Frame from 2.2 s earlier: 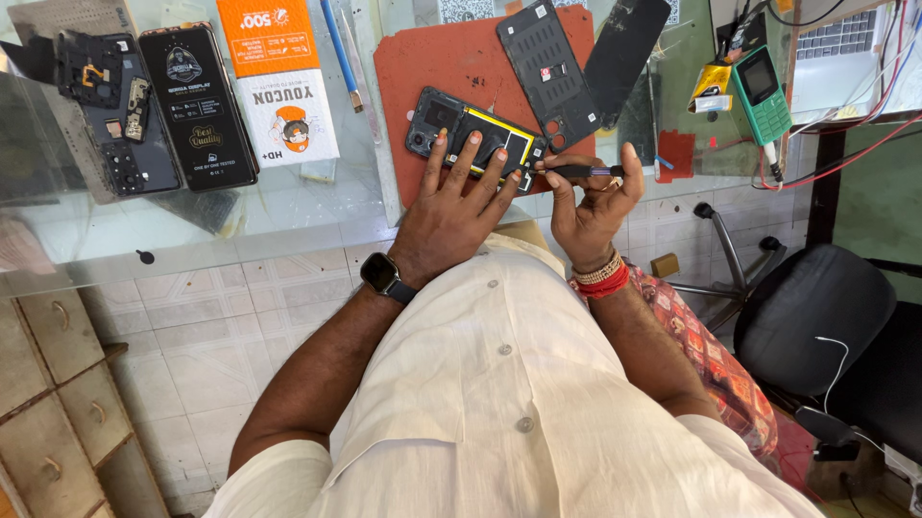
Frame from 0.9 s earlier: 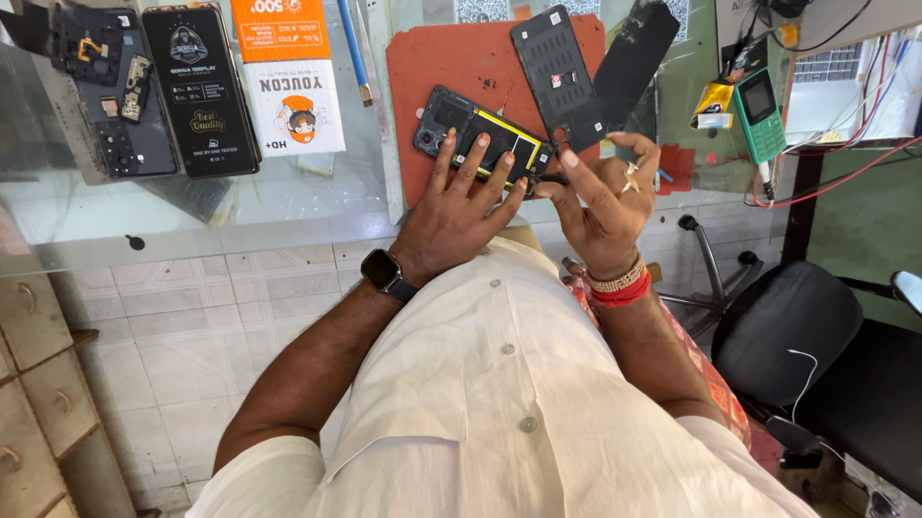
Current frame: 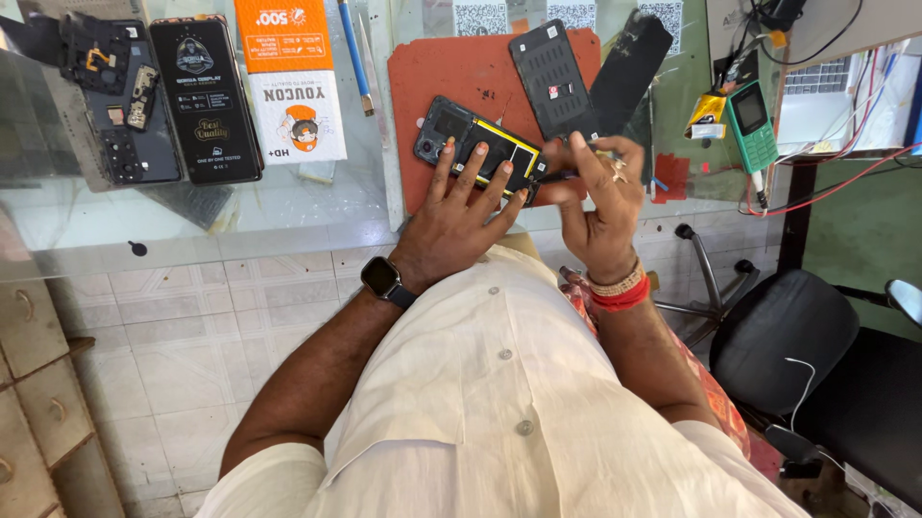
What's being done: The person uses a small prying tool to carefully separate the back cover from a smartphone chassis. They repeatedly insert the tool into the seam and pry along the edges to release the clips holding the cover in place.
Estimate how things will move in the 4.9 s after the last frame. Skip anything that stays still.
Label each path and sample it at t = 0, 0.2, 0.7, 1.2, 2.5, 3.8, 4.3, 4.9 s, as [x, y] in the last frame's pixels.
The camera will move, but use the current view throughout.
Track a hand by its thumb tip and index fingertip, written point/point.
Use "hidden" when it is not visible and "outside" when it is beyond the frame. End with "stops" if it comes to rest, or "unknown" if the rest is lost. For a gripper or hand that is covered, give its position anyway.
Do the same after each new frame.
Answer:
small purple-black screwdriver tool: [565, 177] [564, 183] [562, 186] [552, 185] [533, 86] [467, 104] [467, 108] [429, 130]
opened smartphone with yellow-edged battery: [480, 148] [481, 149] [481, 150] [479, 149] [478, 147] [455, 147] [453, 146] [440, 149]
right hand: [543, 182]/[571, 139] [542, 189]/[562, 154] [546, 187]/[556, 157] [537, 185]/[558, 154] [519, 87]/[576, 36] [456, 118]/[485, 52] [455, 120]/[481, 58] [432, 134]/[418, 87]

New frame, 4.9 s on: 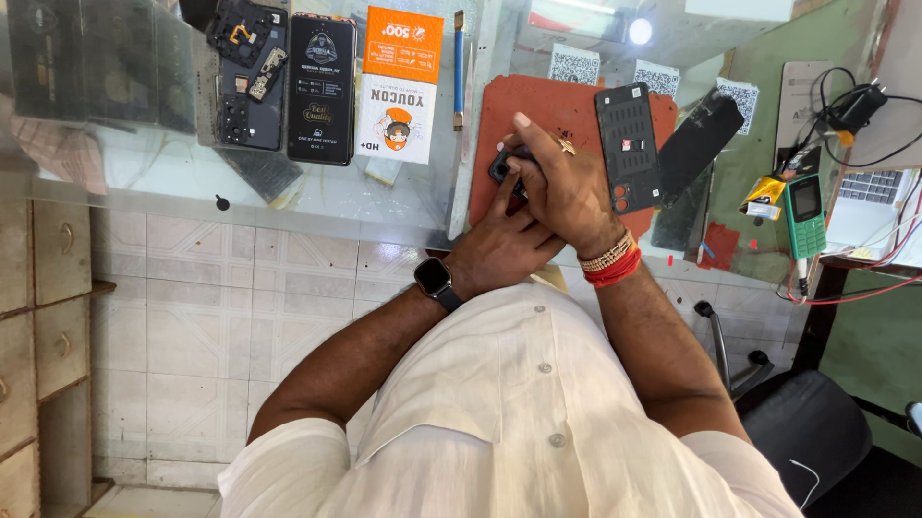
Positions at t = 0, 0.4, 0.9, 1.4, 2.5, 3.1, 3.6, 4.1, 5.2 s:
small purple-black screwdriver tool: [521, 152] [525, 145] hidden hidden [640, 123] [616, 121] [604, 126] [596, 139] [593, 158]
opened smartphone with yellow-edged battery: [516, 173] [517, 170] [553, 183] [586, 194] [551, 179] stops
right hand: [520, 157]/[526, 113] [519, 150]/[523, 109] [528, 161]/[527, 114] [529, 176]/[521, 130] [614, 122]/[699, 84] [591, 122]/[664, 73] [584, 125]/[659, 79] [575, 142]/[647, 106] [574, 159]/[639, 120]

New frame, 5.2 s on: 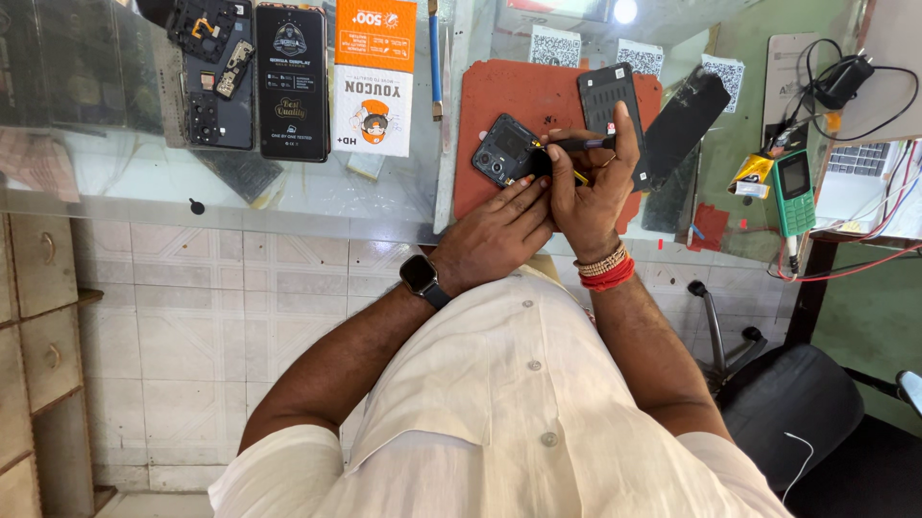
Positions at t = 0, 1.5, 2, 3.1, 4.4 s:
small purple-black screwdriver tool: [576, 144] [554, 146] [556, 144] [564, 141] [658, 204]
right hand: [557, 146]/[622, 103] [539, 143]/[555, 102] [547, 141]/[559, 97] [546, 135]/[597, 83] [640, 197]/[728, 179]

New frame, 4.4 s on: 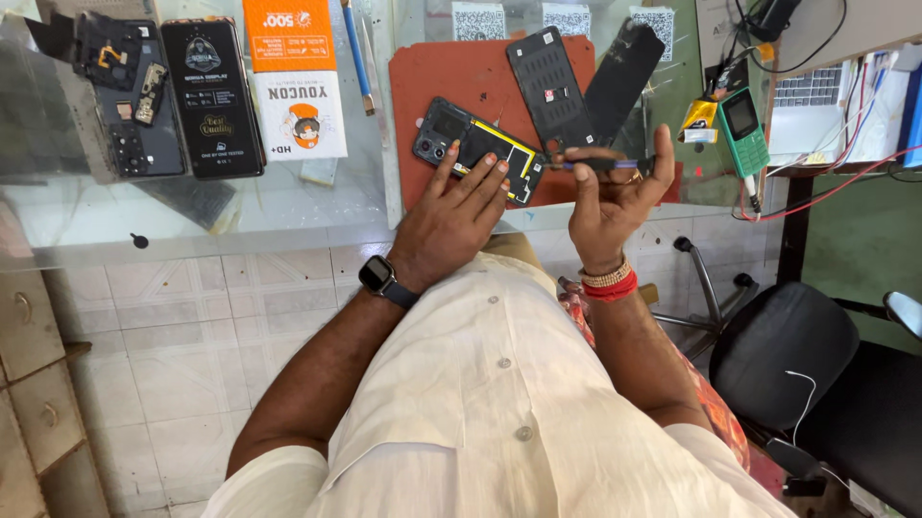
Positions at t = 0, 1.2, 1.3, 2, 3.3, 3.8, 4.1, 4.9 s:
small purple-black screwdriver tool: [599, 164] [588, 195] [585, 194] [576, 193] [544, 212] [532, 210] [536, 210] [541, 205]
left hand: [493, 211]/[503, 185] [495, 250]/[546, 202] [501, 254]/[548, 205] [495, 249]/[542, 200] [494, 250]/[545, 196] [495, 248]/[530, 186] [496, 246]/[523, 186] [498, 237]/[519, 179]
right hand: [582, 160]/[662, 127] [563, 191]/[637, 142] [562, 189]/[636, 142] [552, 190]/[621, 144] [529, 213]/[550, 184] [531, 208]/[543, 180] [529, 209]/[545, 183] [525, 206]/[553, 172]

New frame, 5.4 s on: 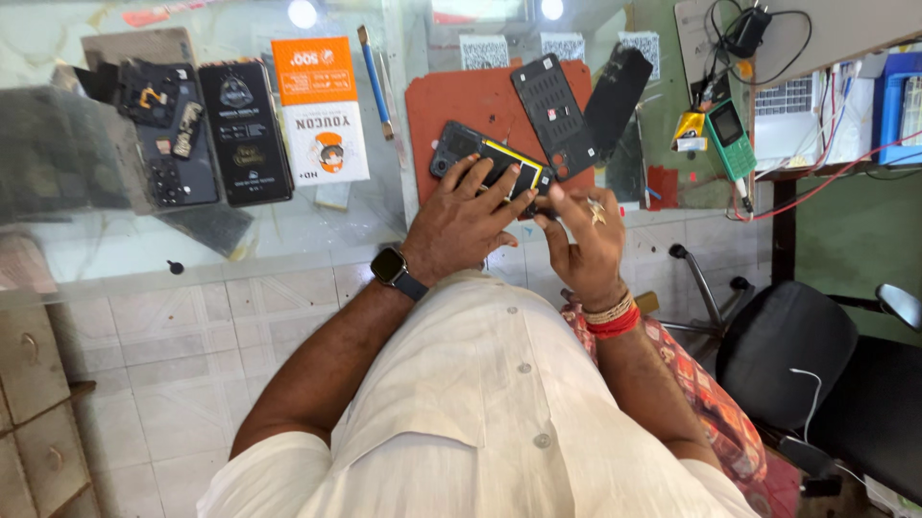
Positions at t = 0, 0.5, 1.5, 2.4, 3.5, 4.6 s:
small purple-black screwdriver tool: [550, 213] [584, 190] [533, 113] [598, 206] [598, 206] [585, 205]
left hand: [513, 247]/[530, 193] [517, 254]/[535, 196] [512, 253]/[530, 205] [521, 261]/[545, 209] [520, 260]/[543, 211] [511, 259]/[527, 220]
right hand: [540, 211]/[556, 186] [560, 188]/[615, 155] [518, 113]/[566, 62] [580, 205]/[636, 163] [581, 204]/[640, 162] [566, 205]/[565, 194]

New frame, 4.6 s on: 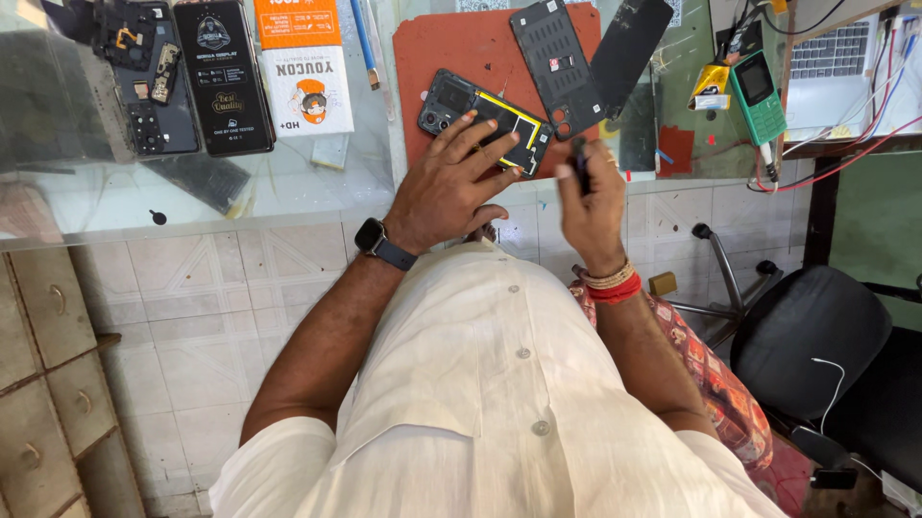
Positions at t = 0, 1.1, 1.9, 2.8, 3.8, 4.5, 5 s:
small purple-black screwdriver tool: [581, 164] [591, 142] [590, 144] [586, 158] [558, 173] stops
left hand: [499, 220]/[517, 178] [506, 216]/[526, 179] [509, 199]/[525, 183] [508, 200]/[525, 179] [489, 216]/[515, 167] [495, 210]/[518, 155] [499, 211]/[518, 155]
right hand: [560, 163]/[559, 151] [581, 142]/[630, 97] [580, 146]/[628, 102] [568, 162]/[613, 124] [546, 174]/[566, 142] [541, 175]/[565, 133] [543, 175]/[567, 147]

